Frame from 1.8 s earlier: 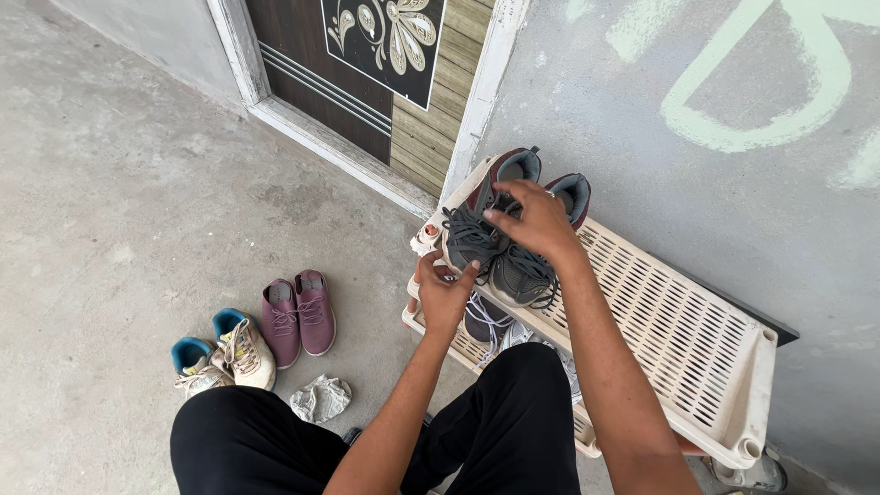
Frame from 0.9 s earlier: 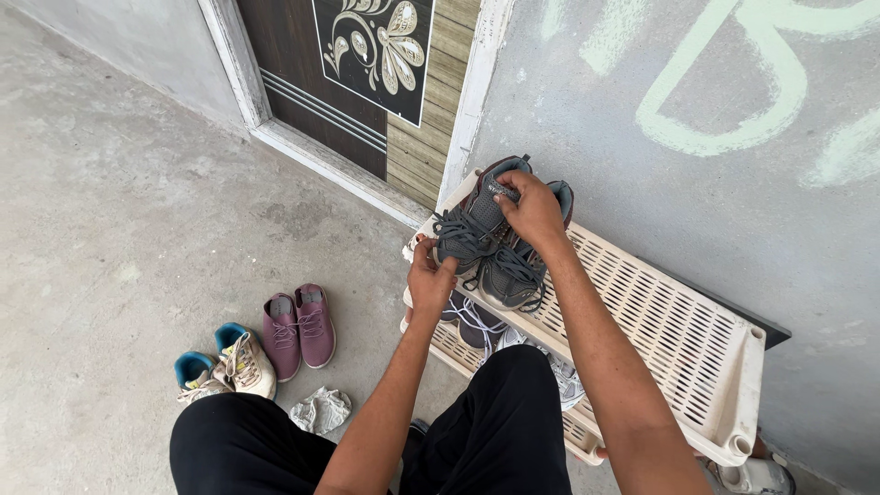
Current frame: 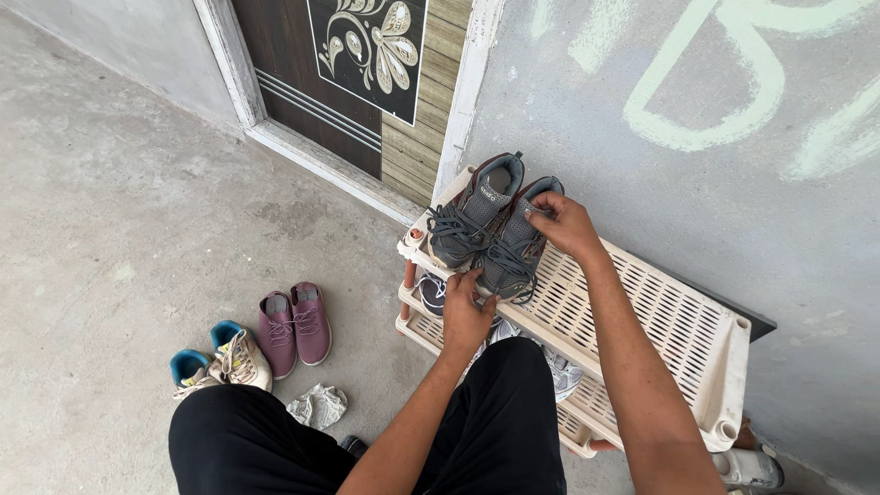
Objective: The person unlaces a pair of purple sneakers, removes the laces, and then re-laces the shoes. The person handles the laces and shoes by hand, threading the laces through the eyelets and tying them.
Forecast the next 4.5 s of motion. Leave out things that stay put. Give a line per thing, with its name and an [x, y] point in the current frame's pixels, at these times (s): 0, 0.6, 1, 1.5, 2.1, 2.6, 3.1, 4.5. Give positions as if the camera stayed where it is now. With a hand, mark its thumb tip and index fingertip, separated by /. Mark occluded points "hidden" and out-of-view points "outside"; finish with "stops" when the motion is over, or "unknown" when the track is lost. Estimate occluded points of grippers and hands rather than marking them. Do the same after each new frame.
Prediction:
purple knit sneaker: [311, 325] [311, 325] [311, 325] [311, 325] [311, 325] [311, 325] [311, 325] [421, 373]
left hand: [495, 300]/[479, 268] [396, 307]/[420, 290] [376, 350]/[388, 349] [277, 390]/[296, 375] [259, 362]/[275, 350] [239, 326]/[254, 315] [244, 322]/[264, 309] [362, 397]/[366, 386]
right hand: [528, 217]/[530, 212] [405, 305]/[406, 280] [386, 343]/[382, 333] [328, 391]/[331, 356] [339, 383]/[341, 368] [375, 417]/[374, 403] [404, 415]/[400, 398] [427, 359]/[431, 345]

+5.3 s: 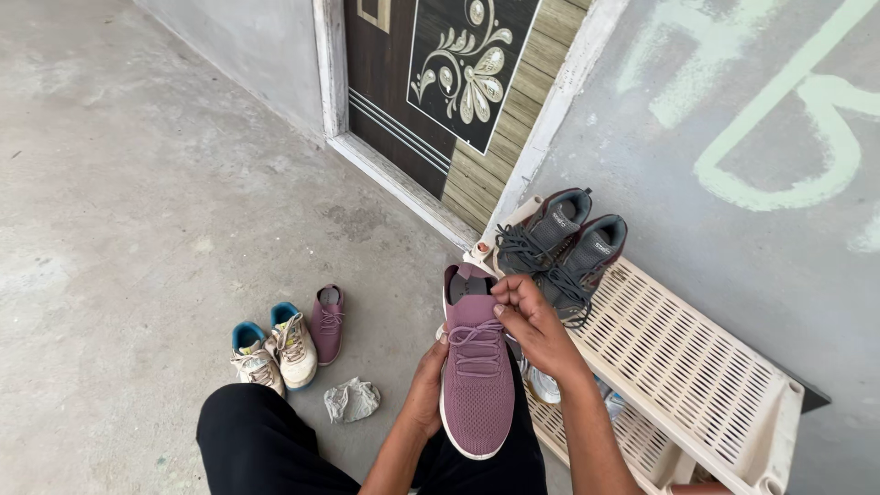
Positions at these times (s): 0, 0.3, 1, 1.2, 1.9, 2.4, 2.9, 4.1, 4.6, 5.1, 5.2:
purple knit sneaker: [476, 364] [478, 347] [490, 333] [495, 329] [500, 314] [510, 317] [511, 316] [513, 314] [518, 311] [551, 330] [559, 335]
purple shoelace: [476, 344] [481, 332] [483, 316] [490, 308] [496, 294] [510, 302] [509, 302] [499, 308] [504, 321] [529, 339] [536, 339]
left hand: [444, 332]/[476, 335] [450, 317]/[478, 317] [462, 314]/[459, 274] [476, 331]/[475, 277] [489, 292]/[488, 285] [499, 298]/[490, 290] [470, 261]/[485, 273] [486, 305]/[477, 279] [526, 338]/[517, 311] [527, 348]/[530, 335] [533, 347]/[539, 338]
right hand: [497, 309]/[491, 297] [501, 335]/[500, 314] [524, 305]/[523, 301] [548, 298]/[545, 293] [509, 297]/[509, 289] [561, 302]/[558, 299] [570, 281]/[564, 283] [519, 337]/[525, 322] [517, 336]/[531, 325] [539, 316]/[560, 340] [550, 311]/[561, 335]

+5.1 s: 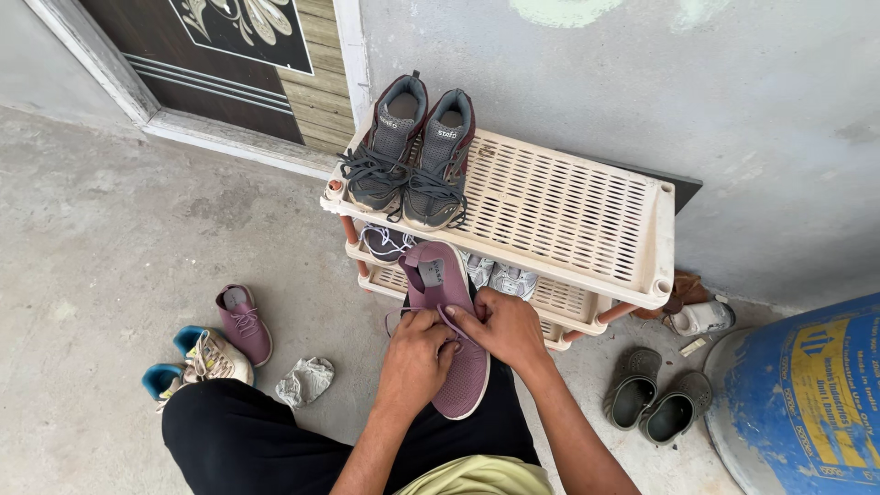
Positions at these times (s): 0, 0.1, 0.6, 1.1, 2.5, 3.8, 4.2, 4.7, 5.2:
purple knit sneaker: [451, 330] [457, 332] [468, 322] [443, 318] [457, 308] stops
purple shoelace: [455, 337] [461, 335] [461, 329] [442, 320] [451, 314] [442, 318] [446, 317] [444, 318] [454, 312]
left hand: [454, 347]/[452, 335] [458, 345]/[460, 334] [450, 353]/[437, 341] [448, 324]/[447, 319] [439, 301]/[426, 278] [436, 296]/[435, 283] [441, 294]/[435, 281] [439, 304]/[433, 279] [434, 302]/[424, 282]
right hand: [457, 311]/[485, 324] [464, 303]/[485, 320] [492, 294]/[500, 316] [465, 290]/[476, 308] [472, 323]/[472, 313] [443, 305]/[455, 295] [456, 306]/[459, 307] [462, 319]/[462, 317] [499, 309]/[499, 312]

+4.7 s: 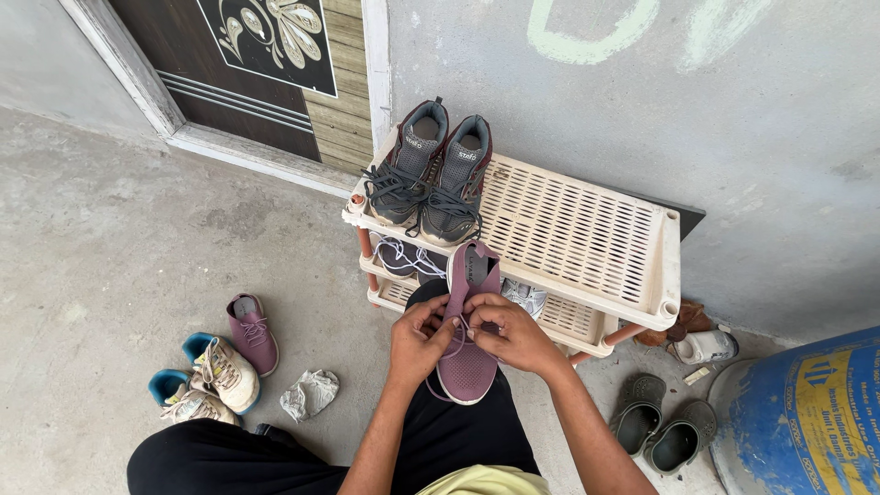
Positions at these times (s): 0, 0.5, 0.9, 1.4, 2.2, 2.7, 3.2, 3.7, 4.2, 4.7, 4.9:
purple shoelace: [458, 334] [469, 328] [471, 331] [463, 328] [462, 296] [465, 315] [464, 326] [481, 319] [467, 326] [465, 308] [471, 319]
left hand: [453, 321]/[449, 296] [449, 318]/[440, 298] [459, 348]/[449, 342] [432, 249]/[450, 253] [431, 285]/[439, 290] [452, 327]/[451, 305] [462, 342]/[461, 308] [491, 345]/[477, 323] [465, 363]/[463, 356] [482, 332]/[476, 324] [476, 343]/[473, 336]
right hand: [475, 336]/[475, 334] [514, 327]/[513, 330] [495, 342]/[502, 319] [504, 266]/[492, 254] [481, 271]/[475, 273] [483, 328]/[476, 315] [476, 359]/[476, 352] [496, 314]/[497, 319] [487, 291]/[499, 317] stops

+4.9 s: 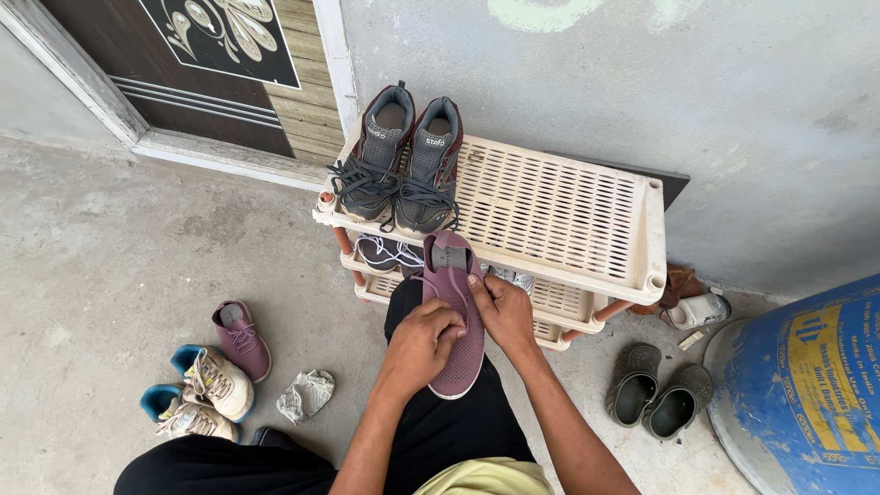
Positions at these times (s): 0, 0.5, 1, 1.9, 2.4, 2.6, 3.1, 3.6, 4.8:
purple shoelace: [455, 309] [455, 312] [440, 319] [419, 345] [430, 329] [439, 324] [437, 321] [438, 322] [431, 322]
left hand: [462, 334]/[458, 327] [469, 327]/[460, 319] [464, 385]/[465, 378] [397, 359]/[396, 369] [430, 301]/[432, 295] [438, 308]/[435, 299] [435, 310]/[430, 300] [436, 312]/[428, 300] [421, 308]/[420, 314]
right hand: [470, 279]/[486, 306] [468, 281]/[486, 308] [472, 276]/[488, 304] [468, 282]/[488, 274] [444, 322]/[446, 313] [447, 330]/[452, 320] [449, 332]/[461, 311] [449, 329]/[451, 323] [439, 331]/[444, 328]

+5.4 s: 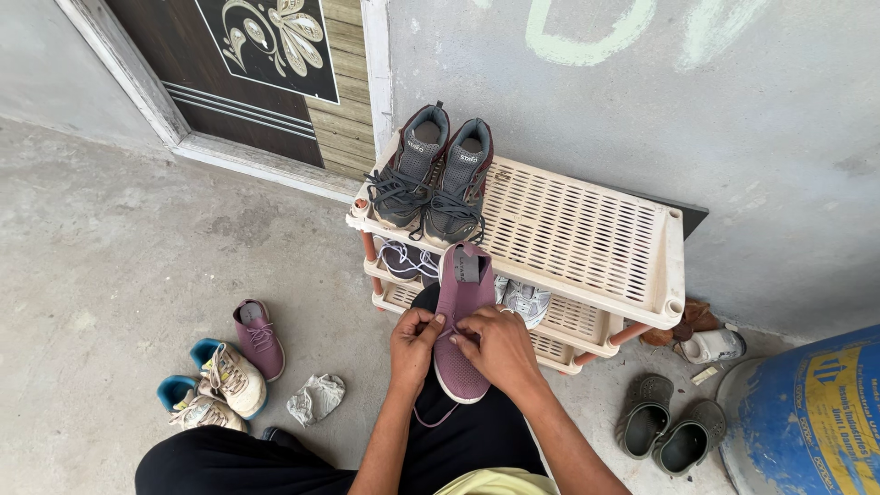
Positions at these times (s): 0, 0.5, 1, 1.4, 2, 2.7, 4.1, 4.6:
left hand: [441, 318]/[439, 324] [440, 318]/[439, 322] [410, 329]/[410, 339] [414, 285]/[406, 277] [442, 352]/[435, 347] [432, 343]/[428, 335] [437, 335]/[435, 341] [438, 332]/[436, 339]
right hand: [453, 344]/[462, 328] [465, 355]/[469, 351] [523, 247]/[522, 244] [474, 338]/[474, 315] [469, 330]/[472, 315] [475, 364]/[473, 349] [456, 369]/[460, 361] [449, 352]/[462, 337]

